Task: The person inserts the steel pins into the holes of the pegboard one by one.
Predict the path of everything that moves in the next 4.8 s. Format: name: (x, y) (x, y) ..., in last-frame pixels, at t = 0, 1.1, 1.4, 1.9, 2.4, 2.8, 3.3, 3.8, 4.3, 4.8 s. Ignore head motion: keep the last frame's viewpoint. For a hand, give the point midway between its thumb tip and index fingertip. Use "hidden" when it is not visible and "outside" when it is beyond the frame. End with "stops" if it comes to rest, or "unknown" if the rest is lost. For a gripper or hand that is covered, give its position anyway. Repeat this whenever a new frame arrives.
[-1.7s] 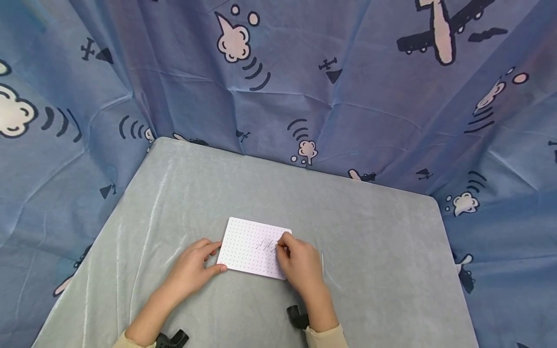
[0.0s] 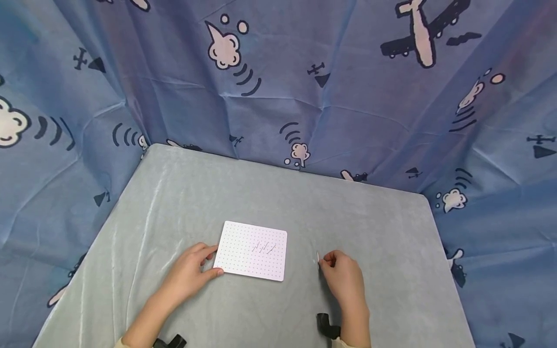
thin steel pin: hidden (318, 259) (317, 256) (307, 252) (280, 251) (275, 252) stops
right hand: (332, 260) (333, 263) (334, 259) (322, 247) (292, 249) (288, 251) (286, 253) (287, 252) (319, 249) (327, 256)

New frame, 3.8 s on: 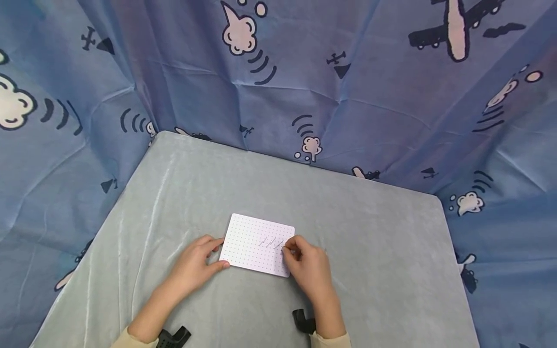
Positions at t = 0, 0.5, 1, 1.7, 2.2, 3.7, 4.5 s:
thin steel pin: hidden hidden hidden hidden (324, 257) (330, 254) (312, 247)
right hand: (295, 250) (328, 248) (335, 255) (336, 257) (336, 258) (345, 257) (323, 246)

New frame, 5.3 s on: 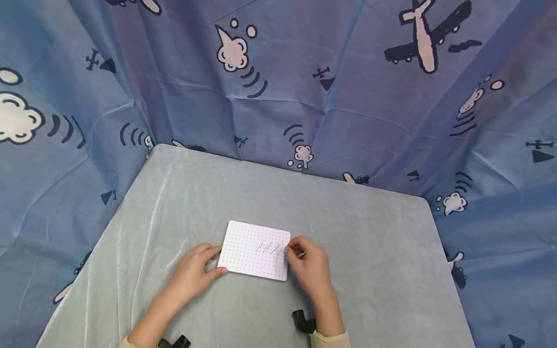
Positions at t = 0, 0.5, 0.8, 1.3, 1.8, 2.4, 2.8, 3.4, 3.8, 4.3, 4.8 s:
thin steel pin: hidden hidden hidden hidden hidden hidden hidden (317, 260) (317, 262) (318, 257) (306, 252)
right hand: (297, 248) (295, 250) (295, 250) (320, 249) (336, 257) (330, 260) (329, 261) (331, 262) (333, 262) (334, 255) (319, 252)

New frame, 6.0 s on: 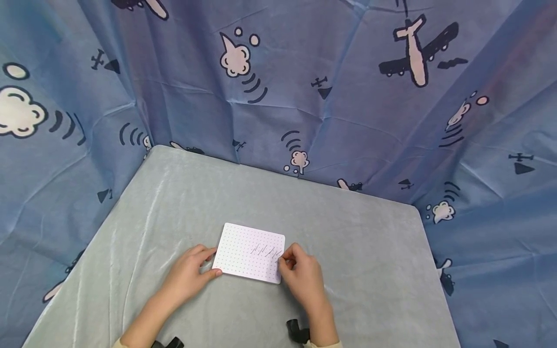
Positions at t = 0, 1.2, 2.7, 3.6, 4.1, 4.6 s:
thin steel pin: hidden hidden (312, 257) (311, 259) (300, 258) (282, 260)
right hand: (293, 260) (292, 260) (325, 264) (328, 264) (314, 258) (294, 262)

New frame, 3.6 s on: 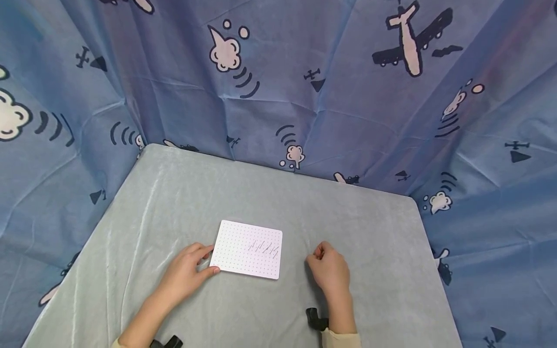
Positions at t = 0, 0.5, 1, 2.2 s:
thin steel pin: (308, 254) (297, 253) (279, 256) (274, 258)
right hand: (325, 258) (310, 254) (290, 258) (286, 262)

